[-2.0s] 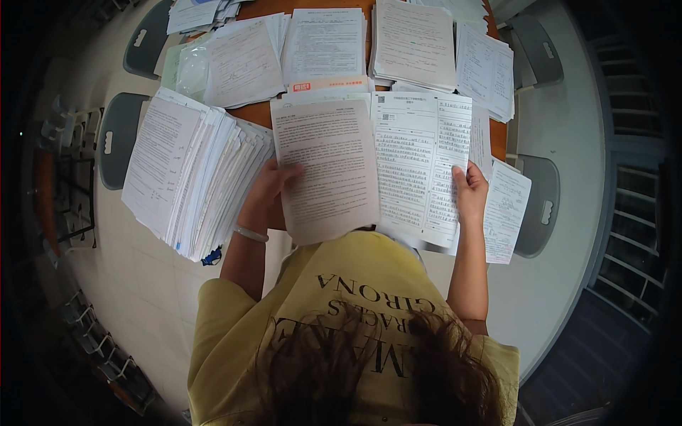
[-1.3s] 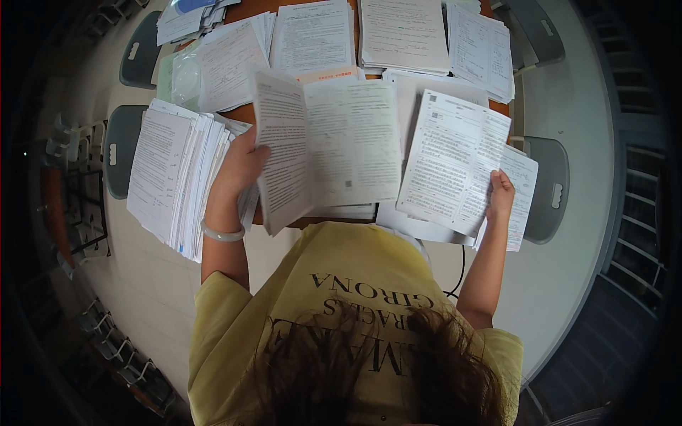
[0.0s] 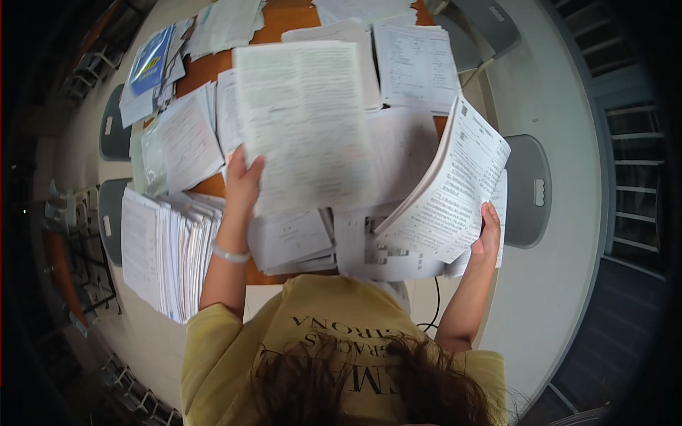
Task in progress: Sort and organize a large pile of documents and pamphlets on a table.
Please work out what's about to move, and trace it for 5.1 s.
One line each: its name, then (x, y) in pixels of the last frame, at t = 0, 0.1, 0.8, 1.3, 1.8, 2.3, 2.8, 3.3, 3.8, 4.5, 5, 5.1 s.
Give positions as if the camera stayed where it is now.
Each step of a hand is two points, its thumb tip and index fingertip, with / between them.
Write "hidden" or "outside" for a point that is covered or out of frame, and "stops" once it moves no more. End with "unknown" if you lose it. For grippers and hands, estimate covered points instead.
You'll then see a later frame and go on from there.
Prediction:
folded greenish exam paper: (305, 126) (352, 92) (405, 68) stops
white handwritten answer sheet: (453, 183) (455, 185) (429, 150) (332, 168) (286, 173) (403, 155) (384, 155) (378, 155) (368, 160) stops
beige printed test sheet: hidden hidden hidden hidden hidden (268, 191) (252, 170) (254, 170) (307, 218) (296, 199) (276, 183) (280, 186)
left hand: (264, 157)/(262, 138) (307, 118)/(307, 102) (380, 116)/(391, 114) (278, 189)/(289, 170) (249, 198)/(251, 175) (238, 191)/(239, 174) (217, 187)/(214, 167) (216, 187)/(215, 166) (241, 187)/(255, 172) (262, 198)/(266, 181) (244, 188)/(247, 172) (251, 188)/(246, 169)
right hand: (485, 202)/(479, 195) (482, 203)/(477, 194) (473, 172)/(466, 163) (387, 188)/(390, 169) (340, 202)/(347, 188) (415, 192)/(423, 184) (392, 188)/(404, 178) (376, 195)/(392, 184) (360, 180)/(353, 171) (373, 169)/(360, 167) (334, 192)/(329, 184) (331, 189)/(327, 180)

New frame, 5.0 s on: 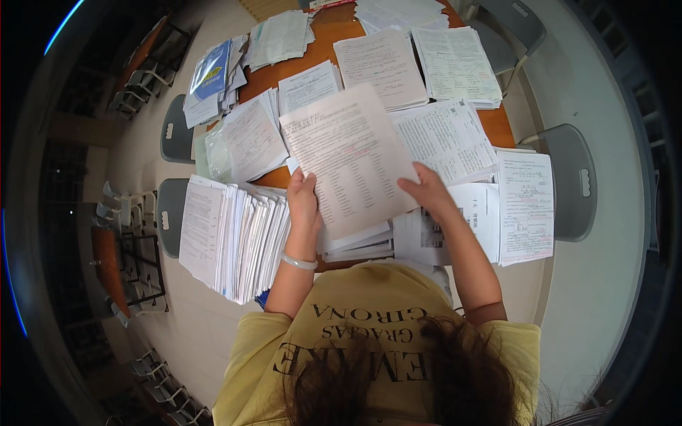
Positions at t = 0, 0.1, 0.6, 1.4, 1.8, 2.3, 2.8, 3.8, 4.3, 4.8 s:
beige printed test sheet: (350, 160) (353, 166) (377, 71) stops
white exam paper with three photos: (346, 226) (346, 226) (346, 226) (303, 195) (309, 204) (267, 223) (330, 206) (329, 174) (269, 144) (249, 139)
left hand: (315, 173)/(318, 159) (322, 175)/(316, 158) (356, 132)/(345, 117) (321, 227)/(310, 213) (320, 228)/(311, 213) (317, 206)/(316, 179) (289, 191)/(295, 182) (296, 194)/(303, 180) (254, 162)/(258, 142) (232, 161)/(230, 153)
right hand: (403, 175)/(397, 169) (399, 174)/(395, 167) (412, 82)/(414, 80) (369, 199)/(370, 180) (378, 194)/(381, 181) (364, 202)/(364, 197) (464, 136)/(454, 125) (391, 190)/(388, 169) (322, 151)/(316, 134) (276, 146)/(279, 138)

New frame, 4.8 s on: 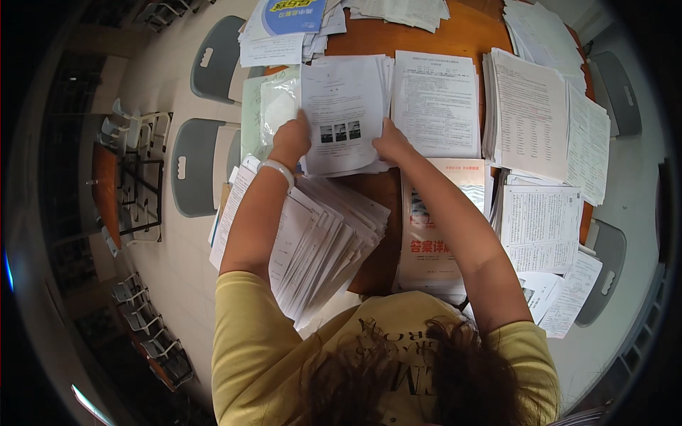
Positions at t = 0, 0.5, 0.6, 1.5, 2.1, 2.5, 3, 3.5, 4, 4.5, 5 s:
orange answer book with blue maze cover: (439, 222) (439, 222) (442, 220) (435, 221) (438, 221) (455, 240) (462, 260) (454, 260) (463, 270) (464, 279) (460, 280)
left hand: (300, 132)/(297, 117) (405, 190)/(407, 175) (421, 216)/(422, 201) (406, 229)/(396, 211) (401, 232)/(398, 219) (412, 258)/(409, 239) (421, 262)/(429, 242) (446, 270)/(450, 261) (408, 260)/(421, 253) (427, 275)/(440, 272) (400, 270)/(420, 267)
right hand: (374, 137)/(376, 123) (466, 203)/(469, 184) (472, 223)/(475, 205) (460, 250)/(468, 231) (456, 248)/(463, 230) (471, 258)/(469, 238) (474, 281)/(476, 247) (431, 305)/(471, 256) (481, 281)/(479, 256) (476, 283)/(472, 263) (483, 280)/(479, 265)

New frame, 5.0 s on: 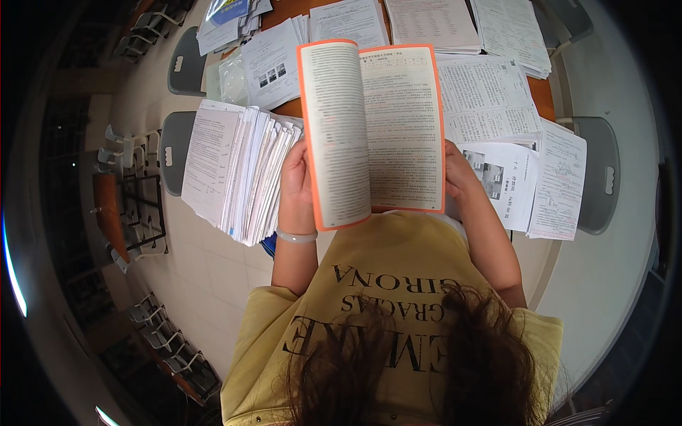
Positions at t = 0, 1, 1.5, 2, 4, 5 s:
orange answer book with blue maze cover: (371, 132) (387, 135) (366, 117) (202, 161) hidden hidden
bunch of white dense-text sheets: (379, 143) (379, 143) (379, 143) (379, 143) (379, 143) (377, 123)
left hand: (309, 136)/(326, 128) (314, 138)/(330, 131) (321, 179)/(320, 159) (188, 216)/(187, 203) (362, 159)/(349, 144) (361, 166)/(353, 145)
right hand: (420, 151)/(412, 140) (423, 151)/(414, 143) (408, 138)/(399, 129) (254, 143)/(251, 133) (414, 162)/(421, 135) (423, 147)/(429, 135)

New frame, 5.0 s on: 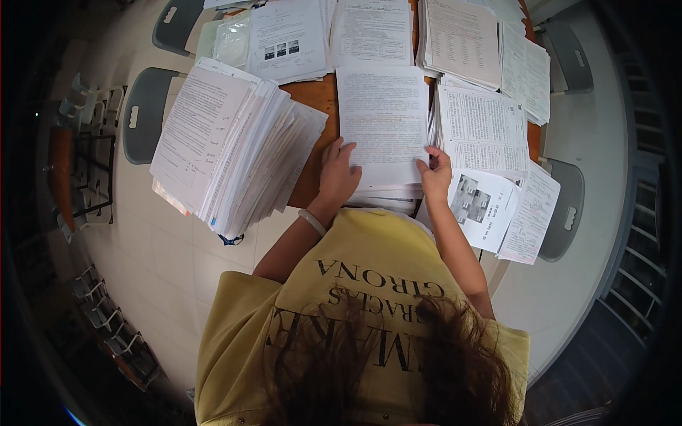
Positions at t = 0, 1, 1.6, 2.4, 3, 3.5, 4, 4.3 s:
bunch of white dense-text sheets: (383, 128) (383, 125) (382, 129) (373, 117) (375, 118) (422, 148) (439, 142) (446, 156)
left hand: (356, 167)/(352, 145) (374, 176)/(380, 154) (351, 140)/(358, 113) (331, 126)/(333, 117) (324, 125)/(314, 104) (403, 200)/(414, 198) (393, 145)/(391, 131) (393, 160)/(401, 151)
right hand: (418, 161)/(426, 151) (414, 161)/(415, 148) (411, 183)/(406, 155) (416, 180)/(417, 154) (422, 177)/(417, 165) (451, 140)/(444, 134) (471, 147)/(463, 138) (509, 121)/(503, 110)

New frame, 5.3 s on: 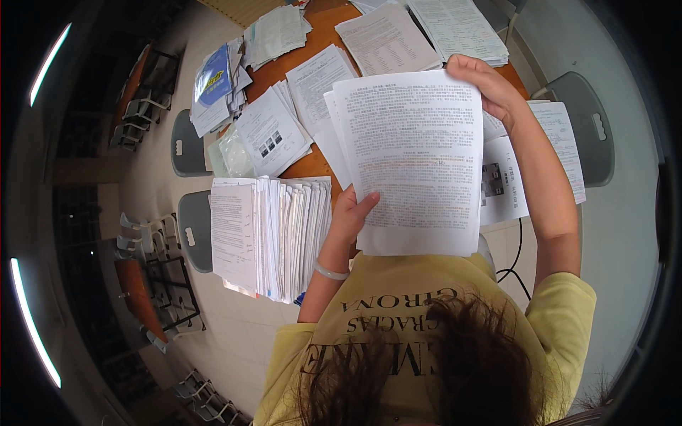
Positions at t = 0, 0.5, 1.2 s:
right hand: (447, 77)/(452, 76) (443, 81)/(439, 81) (447, 89)/(455, 92)

